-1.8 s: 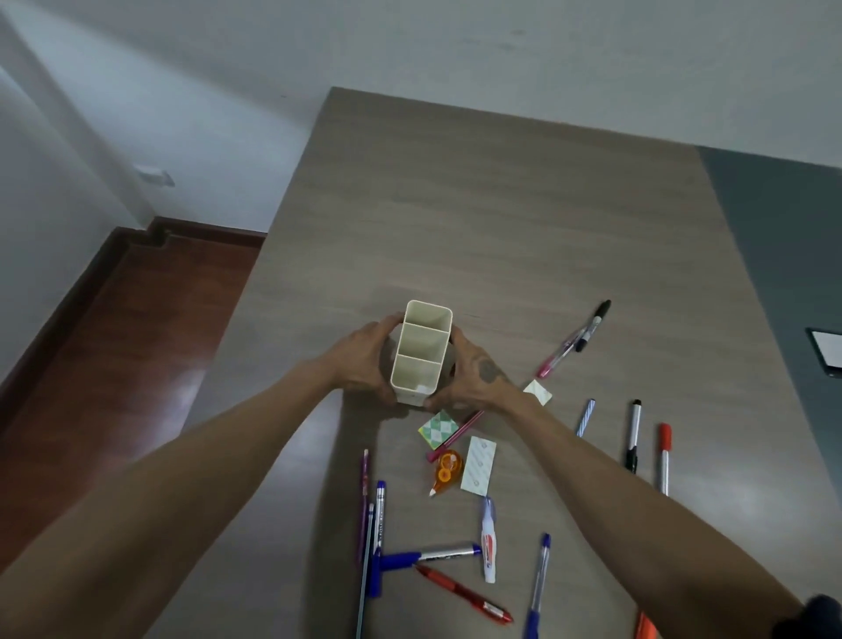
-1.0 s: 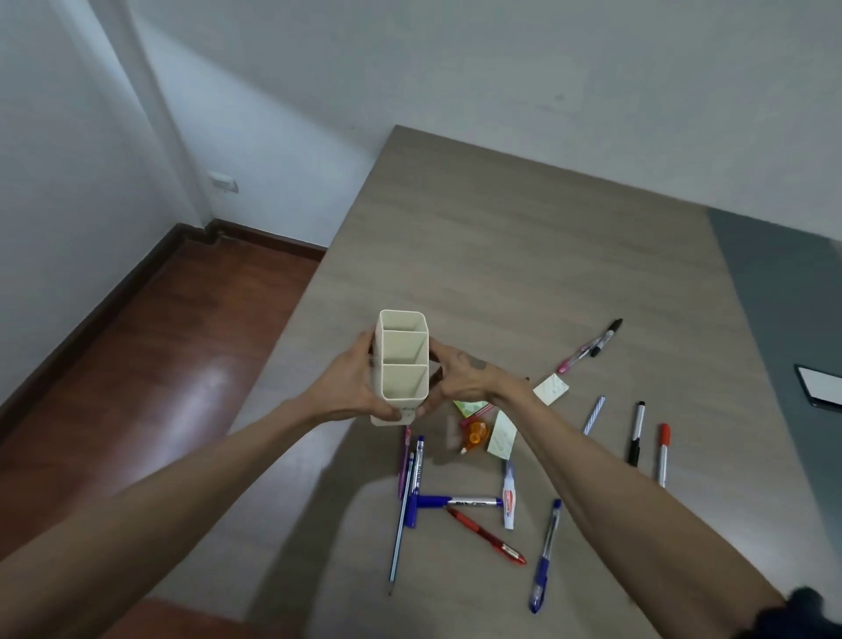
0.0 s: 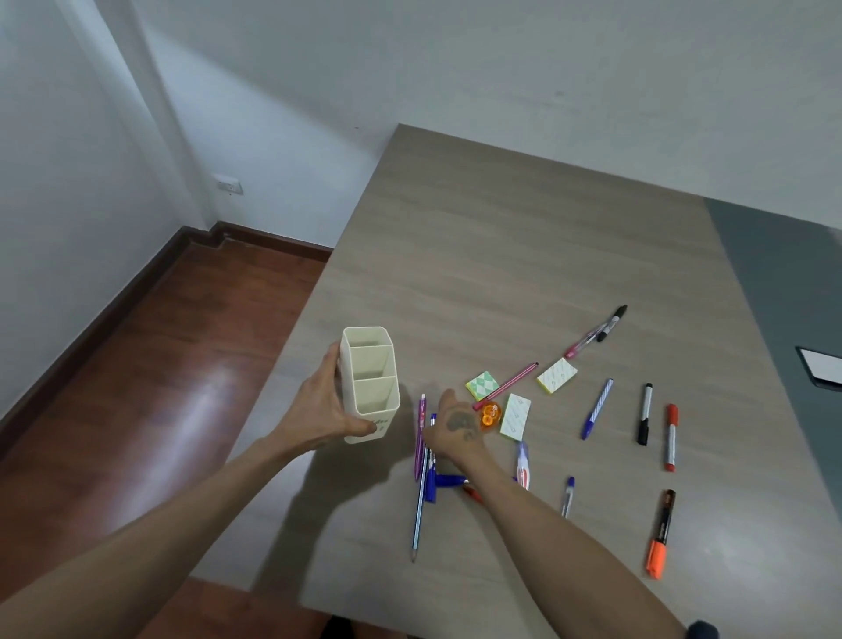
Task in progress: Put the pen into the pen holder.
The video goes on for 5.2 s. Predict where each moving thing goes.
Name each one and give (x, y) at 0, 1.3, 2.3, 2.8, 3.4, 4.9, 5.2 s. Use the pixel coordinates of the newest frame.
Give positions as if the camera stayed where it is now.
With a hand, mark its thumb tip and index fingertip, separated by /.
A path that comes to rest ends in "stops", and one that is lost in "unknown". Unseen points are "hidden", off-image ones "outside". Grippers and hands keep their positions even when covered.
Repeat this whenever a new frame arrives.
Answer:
cream three-compartment pen holder: (370, 382) (429, 394) (445, 377) (402, 366) (392, 375) (377, 355) (395, 348)
blue-capped white marker: (432, 464) (443, 343) hidden hidden hidden hidden hidden
blue-capped white marker: (453, 481) (453, 481) (465, 319) (420, 316) (409, 322) (393, 305) (414, 298)
blue striped pencil: (420, 505) (420, 505) (420, 505) (420, 505) (446, 461) (389, 289) (410, 282)
purple pen: (420, 433) (420, 433) (420, 433) (420, 433) (420, 433) (416, 440) (462, 319)
left hand: (373, 431)/(362, 348) (425, 443)/(425, 351) (444, 427)/(436, 335) (402, 415)/(391, 327) (393, 423)/(382, 336) (381, 398)/(364, 319) (399, 394)/(385, 313)
right hand: (430, 430)/(441, 406) (516, 485)/(508, 480) (464, 309)/(470, 303) (458, 410)/(466, 385) (436, 448)/(459, 405) (407, 423)/(415, 394) (466, 310)/(482, 273)

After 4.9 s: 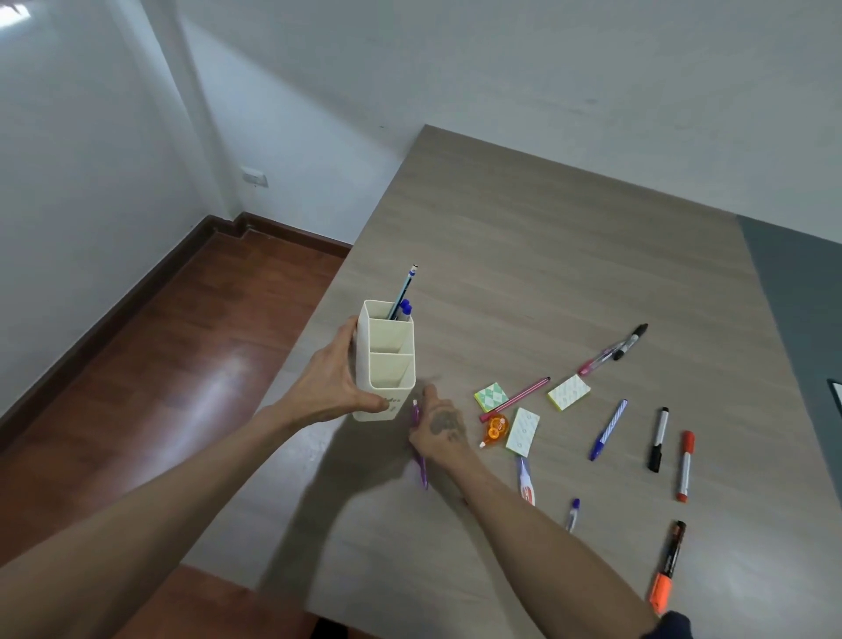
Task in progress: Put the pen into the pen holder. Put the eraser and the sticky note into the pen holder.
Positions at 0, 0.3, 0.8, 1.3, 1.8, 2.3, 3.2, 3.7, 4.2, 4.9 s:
cream three-compartment pen holder: (385, 360) (404, 354) (449, 352) (459, 346) (461, 344) (474, 337) (478, 340) (464, 356) (467, 360) (474, 360)
blue-capped white marker: (405, 310) (426, 304) (472, 305) (483, 303) (485, 306) (498, 296) (503, 297) (489, 312) (493, 316) (500, 313)
blue striped pencil: (403, 292) (423, 287) (484, 280) (496, 283) (501, 282) (513, 272) (519, 270) (505, 288) (506, 293) (514, 290)
purple pen: (420, 445) (474, 329) (483, 287) (481, 293) (484, 294) (498, 283) hidden hidden hidden hidden
pink striped pencil: (516, 398) (516, 398) (516, 398) (516, 398) (522, 390) (606, 245) (519, 275) (503, 297) (506, 304) (514, 302)
white correction pen: (526, 482) (526, 482) (526, 482) (526, 482) (526, 482) (526, 482) (526, 482) (526, 482) (531, 497) (528, 337)
left hand: (386, 403)/(375, 322) (404, 401)/(397, 318) (448, 396)/(442, 310) (455, 389)/(452, 310) (457, 384)/(454, 309) (473, 380)/(467, 299) (476, 382)/(466, 300) (463, 398)/(453, 316) (465, 403)/(457, 320) (472, 402)/(462, 316)
right hand: (411, 429)/(422, 399) (479, 321)/(497, 284) (486, 292)/(490, 268) (553, 370)/(558, 360) (529, 379)/(541, 371) (587, 258)/(618, 235) (546, 344)/(548, 327) (509, 446)/(489, 413) (520, 479)/(535, 459) (525, 337)/(527, 321)

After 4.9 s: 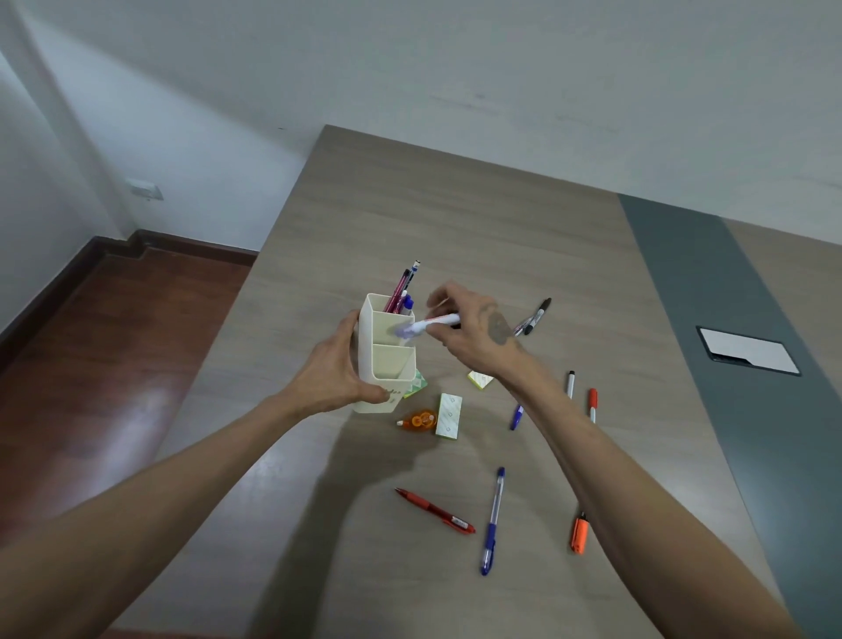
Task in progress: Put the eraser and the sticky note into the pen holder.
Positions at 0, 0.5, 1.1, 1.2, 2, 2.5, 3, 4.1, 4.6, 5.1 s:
cream three-compartment pen holder: (387, 353) (387, 357) (367, 359) (364, 359) (377, 352) (386, 350) (390, 344) (414, 341) (403, 338) (399, 336)
blue-capped white marker: (407, 304) (407, 310) (386, 312) (384, 312) (396, 307) (404, 304) (409, 299) (433, 298) (420, 296) (416, 292)
blue striped pencil: (408, 281) (409, 286) (386, 288) (384, 287) (395, 283) (404, 283) (409, 275) (434, 274) (422, 272) (417, 268)
pink striped pencil: (397, 291) (397, 296) (376, 298) (372, 297) (385, 293) (394, 292) (399, 285) (425, 283) (412, 282) (408, 278)
white correction pen: (429, 324) (400, 343) (380, 344) (377, 343) (388, 337) (397, 335) (402, 330) (426, 327) (414, 324) (410, 321)
orange correction tape: (420, 422) (420, 422) (412, 416) (417, 389) hidden hidden hidden hidden hidden hidden
green sticky note pad with white backing: (449, 415) (449, 415) (449, 415) (449, 415) (449, 415) (447, 410) (464, 350) (420, 353) (408, 350) (404, 349)
yellow sticky note pad with white backing: (480, 378) (480, 378) (480, 378) (480, 378) (480, 378) (480, 378) (480, 378) (480, 378) (484, 372) (467, 391)
left hand: (388, 394)/(371, 312) (390, 398)/(374, 317) (370, 400)/(352, 320) (368, 398)/(352, 321) (380, 392)/(365, 318) (389, 389)/(375, 317) (395, 385)/(378, 309) (416, 379)/(403, 306) (406, 375)/(392, 307) (402, 374)/(385, 304)
right hand: (428, 324)/(429, 309) (432, 327)/(433, 311) (420, 429)/(418, 403) (417, 401)/(421, 382) (453, 407)/(459, 380) (444, 414)/(462, 412) (464, 366)/(473, 344) (482, 343)/(483, 322) (481, 373)/(501, 359) (474, 399)/(478, 364)

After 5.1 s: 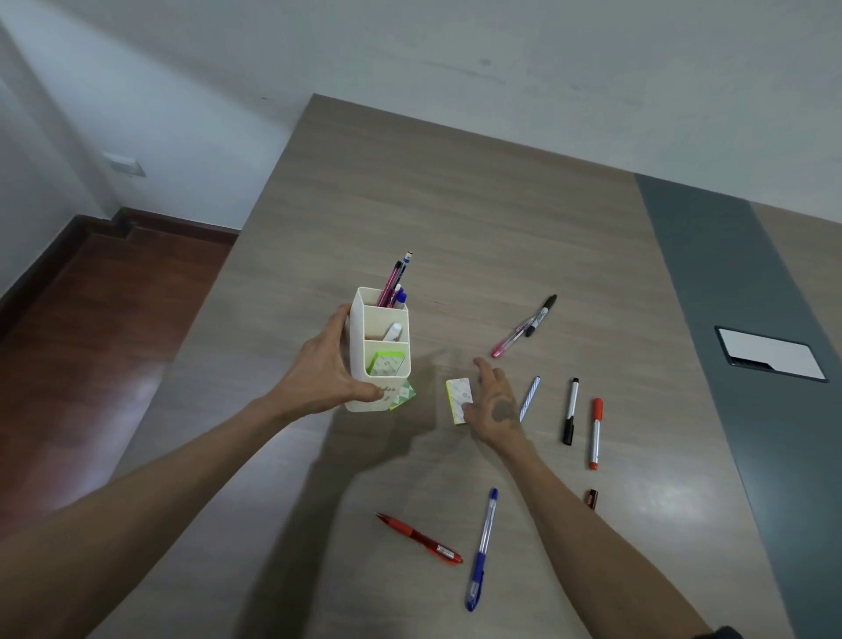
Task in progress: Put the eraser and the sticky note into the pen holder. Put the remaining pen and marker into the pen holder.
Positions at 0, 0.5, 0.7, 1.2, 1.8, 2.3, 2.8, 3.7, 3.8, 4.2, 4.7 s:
cream three-compartment pen holder: (380, 348) (379, 347) (380, 346) (372, 348) (341, 345) (341, 345) (350, 347) (351, 373) (354, 375) (376, 375) (401, 377)
blue-capped white marker: (400, 298) (398, 298) (401, 295) (394, 297) (359, 293) (359, 292) (372, 293) (375, 317) (378, 319) (403, 320) (430, 324)
blue striped pencil: (401, 270) (400, 271) (402, 267) (395, 268) (360, 265) (358, 264) (373, 263) (377, 286) (381, 288) (408, 287) (437, 291)
pink striped pencil: (391, 283) (388, 282) (390, 280) (384, 282) (347, 280) (347, 279) (361, 278) (365, 300) (367, 303) (393, 302) (421, 305)
white correction pen: (392, 332) (391, 332) (393, 329) (386, 332) (353, 329) (354, 329) (365, 329) (365, 355) (369, 357) (392, 358) (417, 363)
green sticky note pad with white backing: (385, 364) (384, 364) (387, 360) (371, 360) (348, 357) (347, 356) (353, 359) (356, 385) (359, 388) (379, 389) (404, 392)
yellow sticky note pad with white backing: (459, 401) (466, 375) (449, 335) (389, 359) (350, 362) (348, 362) (356, 361) (354, 396) (358, 399) (381, 400) (407, 402)
small green checkered pad: (403, 394) (403, 394) (403, 394) (403, 394) (395, 393) (395, 342) (371, 365) (358, 398) (360, 401) (384, 402) (409, 405)
red retractable pen: (421, 539) (421, 539) (421, 539) (421, 539) (421, 539) (421, 539) (421, 539) (428, 499) (464, 456) (443, 290) (418, 315)
left hand: (382, 392)/(365, 311) (379, 393)/(364, 310) (383, 391)/(368, 307) (377, 394)/(359, 308) (348, 389)/(324, 307) (347, 389)/(326, 307) (355, 394)/(335, 305) (352, 424)/(338, 329) (355, 428)/(341, 330) (376, 430)/(362, 329) (399, 432)/(389, 329)
right hand: (466, 411)/(472, 372) (468, 389)/(474, 381) (458, 348)/(460, 334) (403, 363)/(401, 347) (401, 395)/(413, 391) (401, 349)/(413, 339) (376, 370)/(378, 358) (445, 500)/(453, 481) (468, 452)/(475, 438) (477, 266)/(486, 248) (453, 312)/(459, 308)

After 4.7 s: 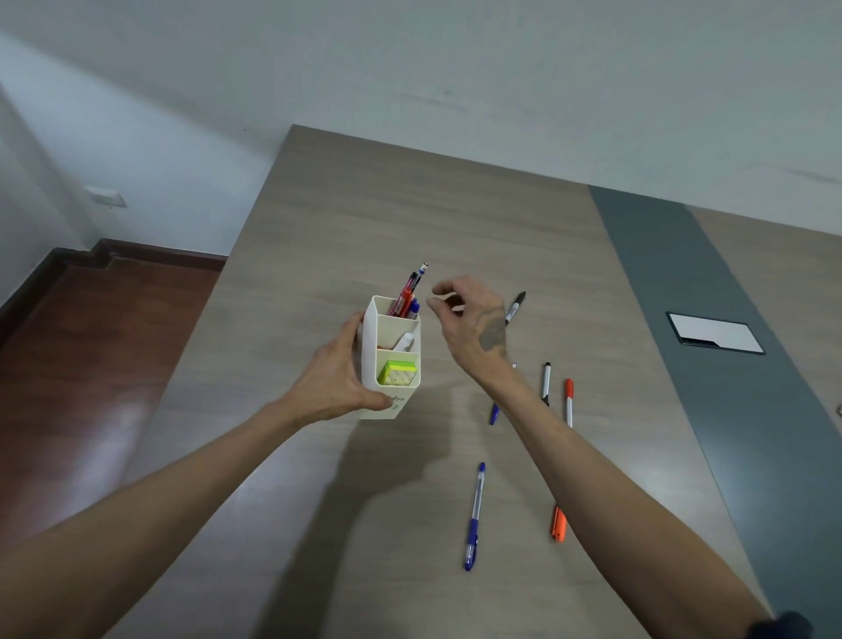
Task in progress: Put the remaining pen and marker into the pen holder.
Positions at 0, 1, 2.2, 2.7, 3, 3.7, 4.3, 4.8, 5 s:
cream three-compartment pen holder: (391, 356) (399, 364) (425, 365) (445, 365) (437, 369) (483, 361) (528, 335) (526, 325) (521, 323)
blue-capped white marker: (413, 308) (424, 320) (452, 323) (471, 325) (466, 323) (510, 314) (546, 294) (546, 285) (543, 283)
blue striped pencil: (417, 279) (430, 290) (460, 295) (479, 296) (489, 291) (514, 279) (548, 267) (549, 257) (544, 257)
white correction pen: (404, 343) (411, 351) (437, 353) (457, 354) (452, 356) (496, 345) (537, 321) (536, 312) (532, 310)
green sticky note pad with white backing: (395, 368) (400, 376) (426, 377) (446, 378) (439, 381) (487, 372) (532, 343) (530, 333) (525, 331)
yellow sticky note pad with white backing: (399, 372) (404, 380) (429, 381) (450, 382) (443, 386) (491, 375) (535, 346) (533, 337) (528, 334)
small green checkered pad: (400, 377) (403, 385) (428, 388) (449, 388) (443, 391) (488, 381) (530, 352) (529, 343) (524, 342)
red retractable pen: (403, 300) (414, 311) (447, 315) (466, 316) (477, 313) (506, 306) (549, 287) (547, 277) (542, 277)
clear ballpoint pen with blue grip: (475, 516) (475, 290) (445, 306) (467, 305) (479, 301) (511, 293) (557, 273) (554, 260) (549, 260)
black highlighter with orange cap: (559, 520) (559, 520) (559, 520) (549, 366) (495, 282) (495, 302) (541, 281) (539, 269) (535, 266)
red-capped white marker: (568, 403) (568, 403) (568, 403) (568, 403) (568, 403) (568, 403) (571, 389) (629, 260) (585, 231)
left hand: (393, 402)/(377, 316) (398, 411)/(389, 321) (424, 408)/(415, 324) (443, 408)/(435, 324) (436, 416)/(427, 325) (486, 410)/(469, 318) (538, 373)/(508, 302) (531, 361)/(509, 292) (527, 360)/(506, 290)
right hand: (432, 295)/(437, 292) (486, 283)/(514, 260) (570, 447)/(587, 434) (550, 356)/(564, 336) (494, 264)/(514, 240) (551, 289)/(560, 276) (579, 399)/(586, 410) (630, 251)/(648, 239) (584, 220)/(602, 204)

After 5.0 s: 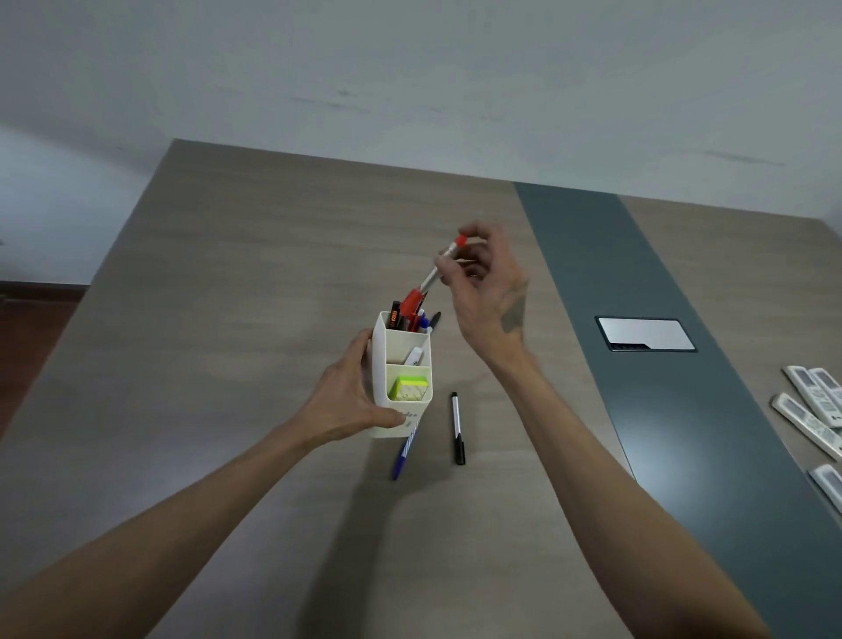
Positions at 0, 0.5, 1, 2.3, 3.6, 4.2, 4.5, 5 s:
cream three-compartment pen holder: (401, 373) (388, 372) (380, 378) (383, 368) (356, 369) (354, 363) (336, 360) (322, 358)
blue-capped white marker: (424, 323) (412, 325) (400, 327) hidden (374, 314) (368, 309) (348, 309) (333, 308)
blue striped pencil: (424, 293) (412, 294) (400, 295) (405, 277) hidden (365, 278) (343, 278) (325, 282)
white correction pen: (413, 356) (400, 355) (391, 361) (394, 350) (368, 349) (363, 342) (344, 340) (331, 340)
green sticky note pad with white backing: (407, 382) (392, 380) (386, 387) (390, 376) (362, 376) (361, 369) (343, 365) (330, 363)
yellow sticky note pad with white backing: (410, 386) (397, 384) (390, 391) (394, 379) (367, 380) (365, 373) (347, 368) (334, 366)
small green checkered pad: (410, 393) (397, 391) (390, 397) (394, 386) (367, 387) (365, 378) (348, 373) (335, 372)
red retractable pen: (413, 321) (401, 323) (390, 324) hidden hidden hidden hidden hidden
clear ballpoint pen with blue grip: (410, 306) (398, 306) (387, 307) hidden hidden (353, 290) (330, 291) (316, 292)
black highlighter with orange cap: (393, 315) (377, 313) (371, 319) (373, 307) (341, 307) (337, 302) (318, 303) (302, 305)
red-capped white marker: (434, 275) (370, 312) (364, 319) (366, 306) (334, 309) (330, 306) (310, 306) (295, 308)
black-capped white marker: (457, 428) (457, 428) (456, 428) (381, 308) hidden hidden hidden hidden
blue and white striped pen: (403, 453) (403, 453) (403, 453) (403, 453) (355, 271) (344, 301) (323, 302) (309, 304)
clear pen with pink cap: (406, 360) (406, 360) (406, 360) (406, 360) (406, 360) (406, 360) (399, 371) (406, 404)
left hand: (406, 420)/(386, 333) (391, 417)/(372, 333) (386, 422)/(361, 337) (389, 413)/(370, 328) (364, 413)/(340, 327) (362, 404)/(336, 324) (346, 396)/(315, 326) (335, 394)/(304, 329)
right hand: (443, 255)/(463, 234) (399, 283)/(406, 271) (456, 431)/(462, 415) (390, 300)/(385, 295) (374, 264)/(394, 220) (430, 289)/(421, 271) (396, 383)/(393, 373) (421, 413)/(416, 392)

